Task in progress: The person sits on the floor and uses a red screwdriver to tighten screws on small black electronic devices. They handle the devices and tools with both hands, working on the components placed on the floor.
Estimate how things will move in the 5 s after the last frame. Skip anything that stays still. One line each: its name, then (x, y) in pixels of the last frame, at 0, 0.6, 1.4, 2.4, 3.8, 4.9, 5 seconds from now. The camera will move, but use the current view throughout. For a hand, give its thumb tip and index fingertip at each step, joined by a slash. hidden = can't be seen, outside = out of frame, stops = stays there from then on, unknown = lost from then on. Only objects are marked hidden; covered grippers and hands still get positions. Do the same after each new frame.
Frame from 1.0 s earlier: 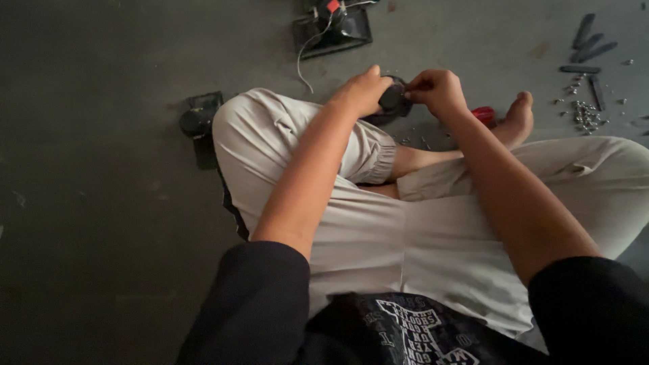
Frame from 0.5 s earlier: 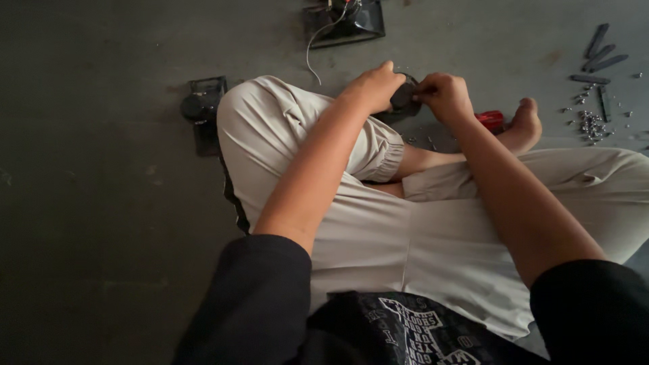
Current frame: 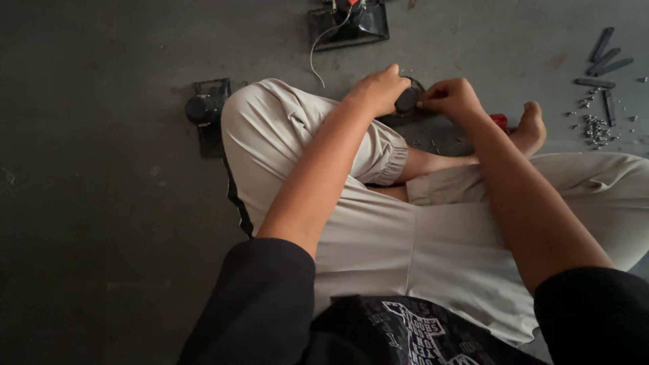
red-handled screwdriver: (497, 123) (480, 106) (454, 82) (445, 87) (431, 92) stops
right hand: (416, 104)/(419, 98) (467, 128)/(464, 100) (448, 89)/(456, 70) (441, 91)/(453, 69) (429, 84)/(439, 64) (430, 92)/(441, 81) (435, 83)/(450, 81)

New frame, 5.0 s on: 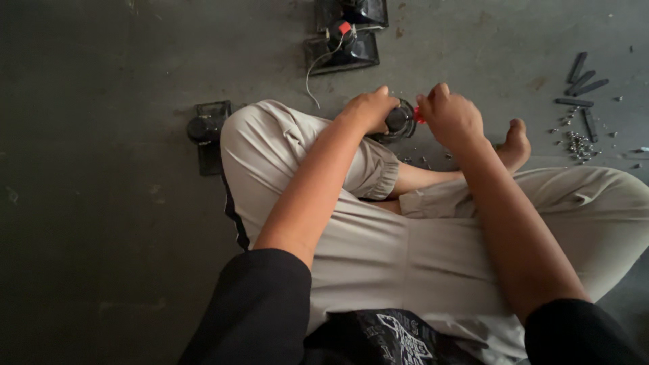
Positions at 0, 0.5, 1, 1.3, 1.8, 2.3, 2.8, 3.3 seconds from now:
right hand: (425, 103)/(438, 102) (414, 106)/(437, 106) (410, 110)/(422, 95) (422, 104)/(436, 101) (423, 101)/(445, 102) (426, 104)/(447, 104) (420, 105)/(441, 99) (417, 103)/(436, 99)

